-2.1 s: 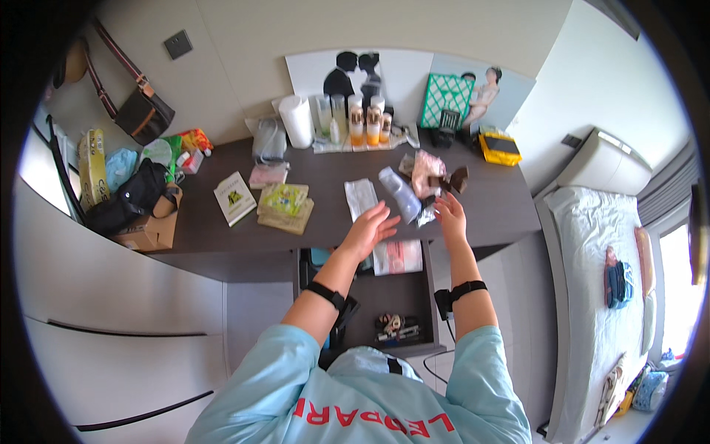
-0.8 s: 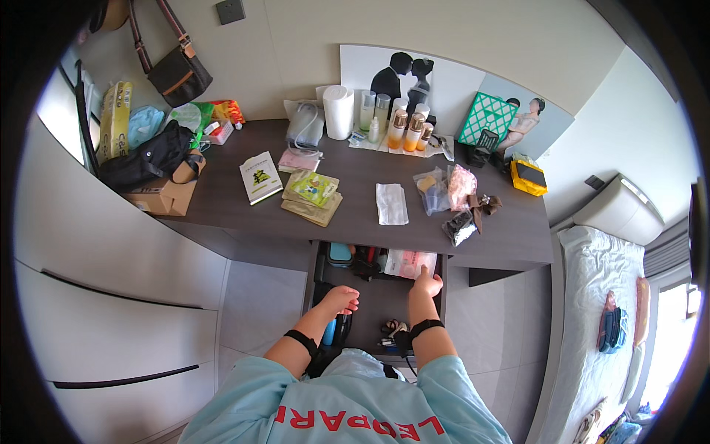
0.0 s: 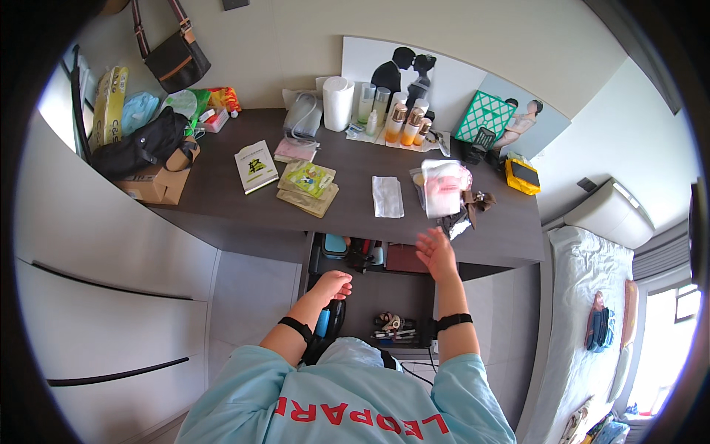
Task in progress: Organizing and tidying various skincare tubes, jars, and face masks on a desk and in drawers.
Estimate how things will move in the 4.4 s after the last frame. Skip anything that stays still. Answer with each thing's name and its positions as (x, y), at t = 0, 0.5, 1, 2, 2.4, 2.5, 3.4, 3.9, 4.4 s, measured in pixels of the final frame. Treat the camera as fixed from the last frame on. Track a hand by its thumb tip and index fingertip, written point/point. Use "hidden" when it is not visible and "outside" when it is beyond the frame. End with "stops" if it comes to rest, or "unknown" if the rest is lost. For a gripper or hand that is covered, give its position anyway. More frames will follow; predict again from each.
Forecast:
pink and white plastic packet: (443, 186) (453, 174) stops
bunch of hair clips and ties: (388, 322) (388, 322) (388, 322) (426, 250) (442, 213) (444, 204) stops
bunch of slim cosmetic tubes: (395, 334) (395, 334) (395, 334) (395, 334) (395, 334) (395, 334) (388, 293) (419, 199) (436, 171)
left hand: (350, 275)/(351, 277) (328, 277)/(330, 279) (321, 271)/(323, 273) (359, 292)/(357, 290) (344, 286)/(345, 286) (343, 285)/(343, 285) (355, 288)/(355, 288) (342, 284)/(343, 284) (349, 287)/(350, 288)
right hand: (433, 230)/(427, 230) (363, 258)/(380, 248) (368, 260)/(382, 254) (421, 253)/(417, 255) (437, 215)/(435, 219) (434, 220)/(432, 221) (394, 301)/(396, 305) (414, 210)/(419, 205) (432, 218)/(432, 217)

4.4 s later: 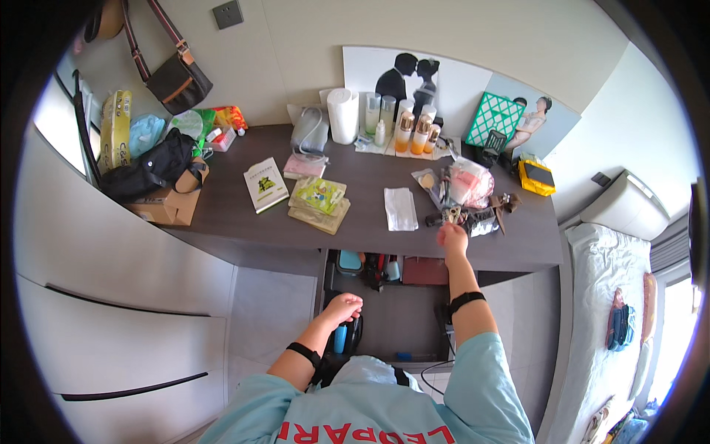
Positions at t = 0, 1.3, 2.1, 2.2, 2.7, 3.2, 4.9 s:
clear tube with blue cap: (413, 356) (433, 238) (424, 212) stops
brown booklet with stack of papers: (425, 271) (425, 271) (425, 271) (425, 271) (425, 271) (419, 264) (420, 288)
left hand: (358, 301)/(360, 301) (358, 291)/(359, 292) (342, 286)/(345, 287) (342, 283)/(343, 284) (353, 287)/(354, 286) (349, 290)/(350, 290) (343, 313)/(344, 314)
right hand: (437, 223)/(437, 221) (429, 238)/(428, 243) (425, 219)/(431, 217) (428, 219)/(434, 216) (416, 279)/(416, 285) (418, 262)/(417, 267) (426, 287)/(426, 289)

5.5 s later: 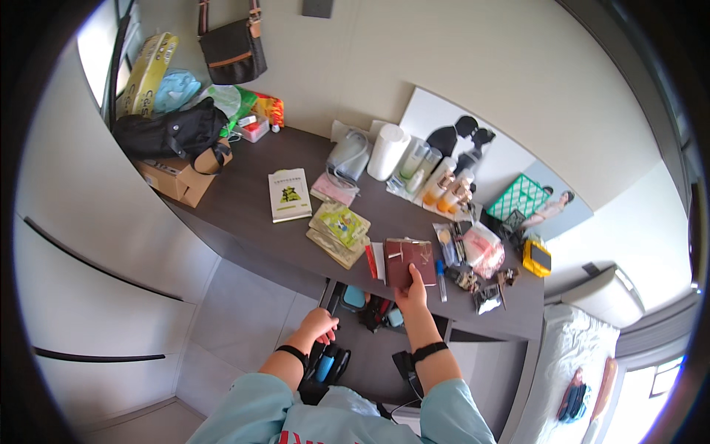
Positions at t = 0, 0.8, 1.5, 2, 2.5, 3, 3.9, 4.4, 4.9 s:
brown booklet with stack of papers: (405, 263) (395, 219) (395, 209) stops
small light blue case: (395, 317) (395, 317) (395, 317) (395, 312) (423, 277) (431, 263) stops
flat black box with gold lettering: (416, 317) (416, 317) (416, 317) (416, 317) (416, 317) (416, 317) (408, 315) (411, 336) (403, 305)
right hand: (412, 268)/(410, 265) (402, 221)/(399, 224) (387, 318)/(384, 322) (391, 317)/(395, 302) (416, 281)/(427, 271) (415, 293)/(416, 293) (418, 314)/(408, 322) (419, 341)/(418, 344) (422, 315)/(420, 315)

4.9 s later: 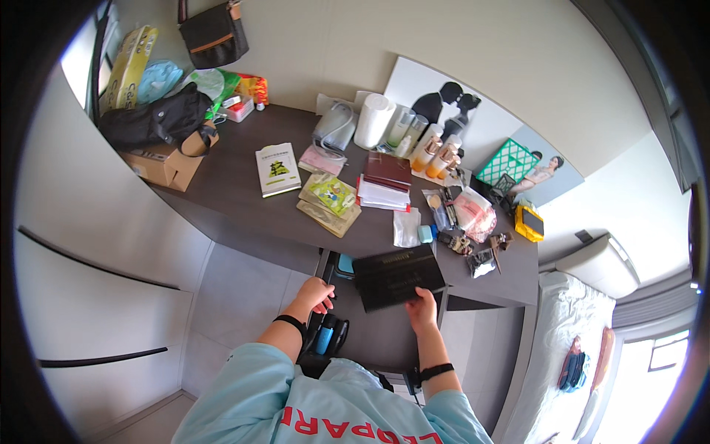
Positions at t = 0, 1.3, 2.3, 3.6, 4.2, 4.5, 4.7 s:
flat black box with gold lettering: (398, 276) (316, 194) stops
black and red strapped pouch: hidden (388, 283) (364, 230) (300, 167) stops
blue and gray cube speaker: (345, 264) (345, 264) (345, 264) (345, 266) (365, 295) (354, 301) (336, 280)
left hand: (333, 286)/(332, 295) (334, 286)/(332, 295) (334, 288)/(334, 296) (334, 288)/(334, 298) (335, 286)/(333, 296) (346, 280)/(341, 291) (325, 265)/(320, 262)
right hand: (417, 286)/(415, 286) (385, 283)/(408, 281) (369, 225)/(365, 224) (359, 260)/(361, 263) (377, 292)/(377, 297) (375, 294)/(369, 298) (356, 277)/(351, 274)

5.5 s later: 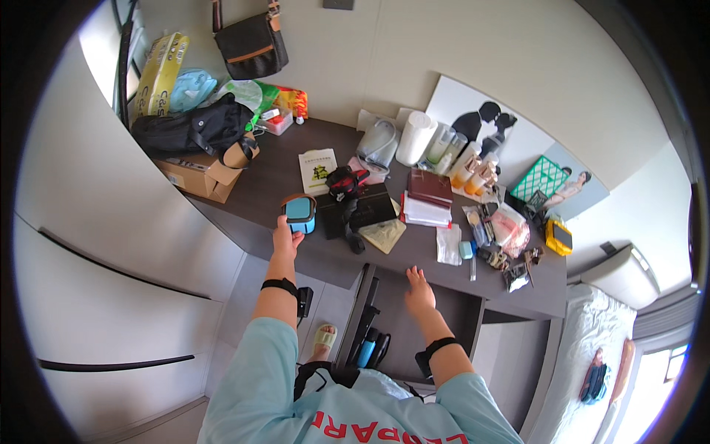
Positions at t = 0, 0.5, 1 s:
blue and gray cube speaker: (298, 213) (313, 211) (313, 211)
left hand: (285, 211)/(293, 217) (322, 245)/(320, 245) (373, 291)/(375, 284)

